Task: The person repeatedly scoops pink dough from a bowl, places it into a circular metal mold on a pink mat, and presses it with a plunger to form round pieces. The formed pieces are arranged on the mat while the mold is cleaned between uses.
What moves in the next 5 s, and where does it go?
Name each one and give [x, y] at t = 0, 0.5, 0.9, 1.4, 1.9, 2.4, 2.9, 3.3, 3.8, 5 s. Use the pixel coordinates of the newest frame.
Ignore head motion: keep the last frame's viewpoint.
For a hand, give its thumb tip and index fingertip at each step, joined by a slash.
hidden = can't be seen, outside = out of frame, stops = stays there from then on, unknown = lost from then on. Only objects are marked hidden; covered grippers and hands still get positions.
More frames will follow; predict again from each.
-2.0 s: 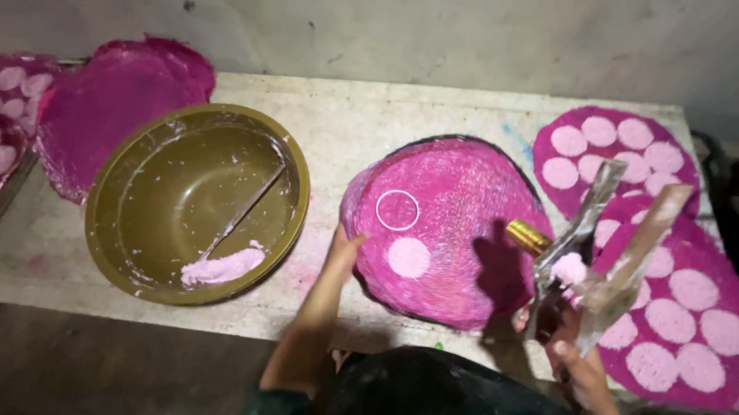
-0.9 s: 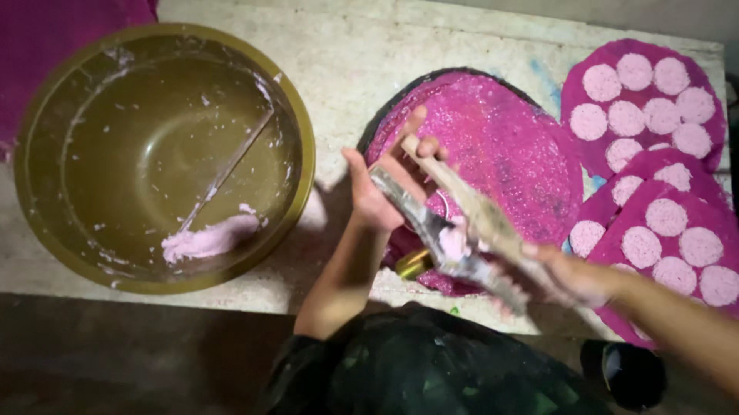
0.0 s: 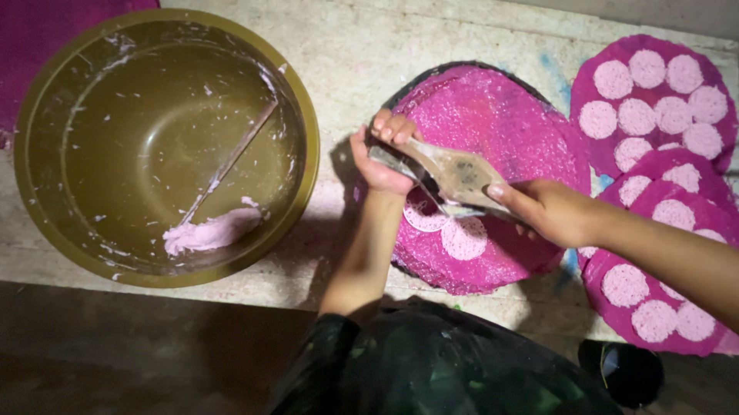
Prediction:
wooden dough press with brass nozzle: [453, 180] [434, 188] [446, 179] [483, 167] [613, 193] [600, 174] [469, 150] [430, 143] [435, 125] [532, 151]
white ring mold: [426, 209] [426, 209] [426, 209] [426, 209] [436, 205] [434, 154] stops
left hand: [361, 126]/[376, 131] [336, 121]/[359, 133] [348, 108]/[372, 120] [413, 174]/[412, 144] [428, 236]/[429, 173] [433, 177]/[427, 117] [390, 67]/[410, 77] [347, 79]/[357, 96] [355, 56]/[364, 76] outside
right hand: [489, 188]/[503, 216] [473, 195]/[480, 231] [486, 186]/[492, 218] [549, 229]/[501, 226] [649, 260]/[587, 218] [640, 238]/[569, 202] [515, 158]/[510, 200] [469, 147]/[482, 178] [471, 132]/[483, 144] [550, 208]/[480, 196]

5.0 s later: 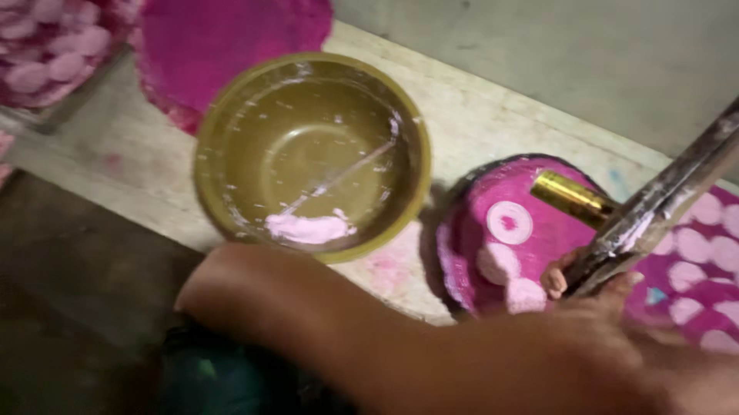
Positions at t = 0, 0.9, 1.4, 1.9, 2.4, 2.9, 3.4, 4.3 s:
wooden dough press with brass nozzle: [629, 231] [215, 274] [257, 154] [209, 165] [236, 183] [218, 158] [293, 164] [259, 126]
long wooden spatula: [341, 175] [341, 175] [341, 175] [348, 188] [318, 239] [334, 240] [379, 167] [376, 158]
left hand: [620, 403]/[716, 313] [224, 244]/[248, 243] [245, 188]/[269, 191] [229, 191]/[226, 170] [257, 200]/[250, 167] [254, 167]/[230, 122] [291, 188]/[295, 136] [267, 143]/[278, 98]
right hand: [641, 280]/[569, 258] [260, 286]/[278, 275] [322, 107]/[294, 73] [355, 199]/[350, 195] [337, 260]/[339, 257] [352, 259]/[349, 246] [346, 192]/[338, 165] [351, 179]/[348, 151]

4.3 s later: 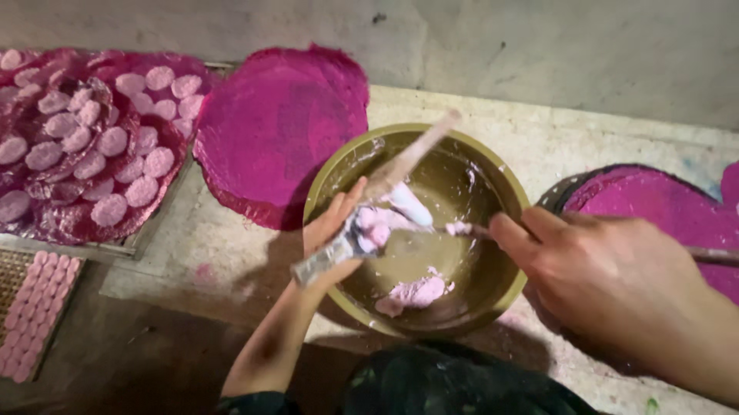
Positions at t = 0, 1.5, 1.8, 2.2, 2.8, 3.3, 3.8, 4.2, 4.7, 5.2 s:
wooden dough press with brass nozzle: [372, 217] [335, 173] [349, 220] [349, 192] [383, 184] [342, 249] [547, 365] [689, 336] outside [670, 214]
long wooden spatula: [554, 240] [436, 259] [490, 170] [428, 198] [426, 206] [411, 289] [439, 249] stops
left hand: [382, 231]/[385, 186] [352, 194]/[335, 169] [335, 266]/[352, 238] [372, 232]/[373, 212] [397, 227]/[402, 226] [352, 298]/[366, 276] [537, 384]/[537, 343] [701, 373]/[703, 343] [689, 174]/[726, 173] [593, 149]/[612, 157]
right hand: [525, 263]/[501, 232] [445, 263]/[432, 239] [499, 192]/[476, 158] [434, 217]/[427, 194] [427, 222]/[427, 201] [433, 289]/[426, 238] [665, 413]/[657, 372] outside outside/[733, 308] [719, 226]/[706, 270]

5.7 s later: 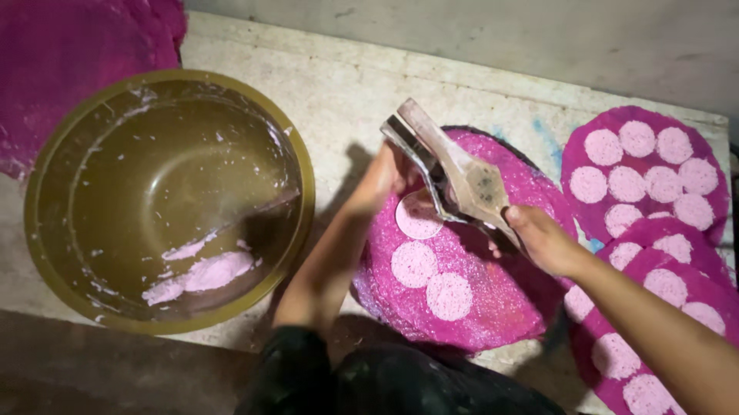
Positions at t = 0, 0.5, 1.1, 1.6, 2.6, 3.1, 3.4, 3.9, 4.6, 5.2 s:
wooden dough press with brass nozzle: [464, 184] [546, 213] [623, 267] [636, 277] [620, 295] [615, 300] [611, 289] [610, 300] [597, 294] [458, 283]
white ring mold: [419, 214] [419, 214] [425, 217] [468, 189] [415, 257] [412, 278] [412, 278] [412, 278] [413, 265] [412, 264]
round tray stacked with pink mats: [464, 239] [464, 239] [464, 239] [464, 239] [454, 231] [454, 227] [458, 221] [455, 222] [461, 225] [461, 225]
left hand: [394, 129]/[421, 138] [404, 226]/[414, 210] [433, 239]/[412, 185] [465, 209]/[448, 138] [392, 275]/[391, 249] [379, 261]/[330, 235] [391, 296]/[399, 278] [389, 289]/[390, 268] [414, 285]/[392, 233] [355, 188]/[409, 194]
right hand: [512, 208]/[491, 238] [573, 270]/[515, 236] [632, 332]/[570, 277] [651, 340]/[593, 295] [632, 368]/[580, 308] [627, 372]/[570, 311] [623, 363]/[569, 301] [634, 376]/[588, 303] [619, 362]/[565, 299] [510, 286]/[489, 317]

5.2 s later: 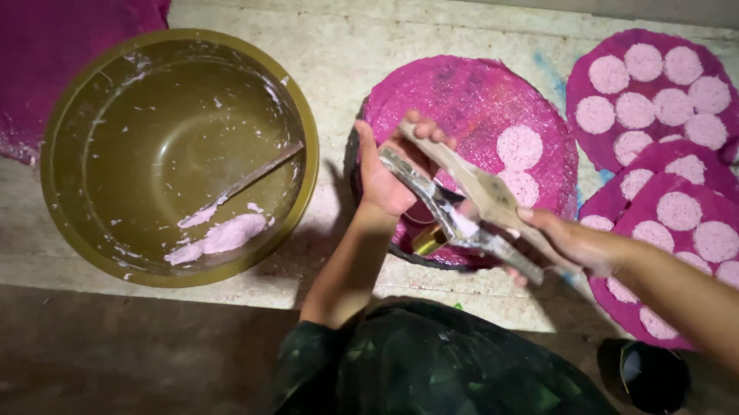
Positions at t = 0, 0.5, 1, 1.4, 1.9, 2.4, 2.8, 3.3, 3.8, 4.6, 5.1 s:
wooden dough press with brass nozzle: [468, 210] [431, 182] [436, 165] [437, 180] [434, 163] [517, 158] [568, 182] [460, 306] [350, 391] [88, 204] [138, 234]
white ring mold: [420, 207] [420, 207] [420, 207] [420, 207] [420, 207] [425, 198] [422, 191] [403, 147] stops
left hand: [357, 121]/[411, 120] [338, 125]/[355, 133] [352, 104]/[363, 114] [357, 124]/[368, 131] [347, 104]/[365, 114] [428, 228]/[422, 166] [423, 216]/[414, 161] [461, 304]/[481, 277] [315, 370]/[348, 346] [95, 229]/[104, 206] [101, 225]/[134, 205]
right hand: [520, 211]/[501, 247] [472, 187]/[481, 220] [470, 178]/[474, 184] [474, 184]/[484, 210] [470, 173]/[471, 186] [564, 223]/[515, 209] [599, 249]/[542, 227] [528, 349]/[535, 285] outside/[429, 396] [224, 199]/[218, 172] [254, 260]/[269, 250]

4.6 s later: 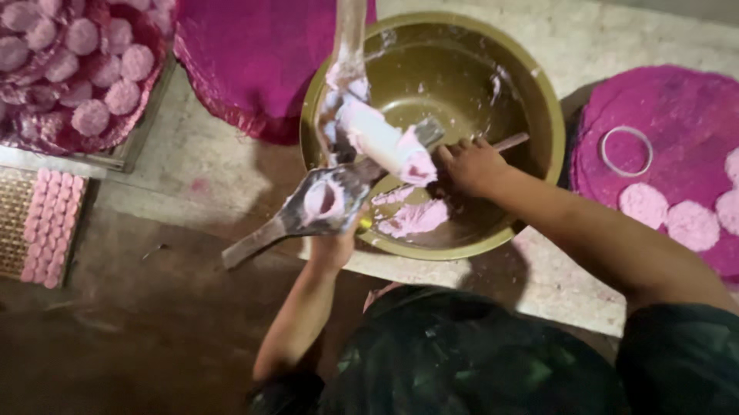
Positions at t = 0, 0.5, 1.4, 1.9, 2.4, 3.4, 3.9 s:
wooden dough press with brass nozzle: [341, 167] [382, 202] [351, 145] [415, 144] [384, 134] [379, 124] [384, 119]
long wooden spatula: [456, 165] [479, 181] [538, 221] [562, 115] [572, 136] [591, 108] [561, 145]
left hand: [348, 191]/[346, 171] [359, 188]/[372, 175] [373, 159]/[342, 125] [420, 171]/[408, 120] [389, 148]/[393, 139] [393, 129]/[386, 97] [389, 123]/[389, 110]
right hand: [444, 180]/[440, 153] [480, 244]/[486, 236] [541, 240]/[515, 211] [511, 170]/[495, 141] [558, 161]/[517, 141] [582, 134]/[543, 106] [513, 162]/[490, 135]

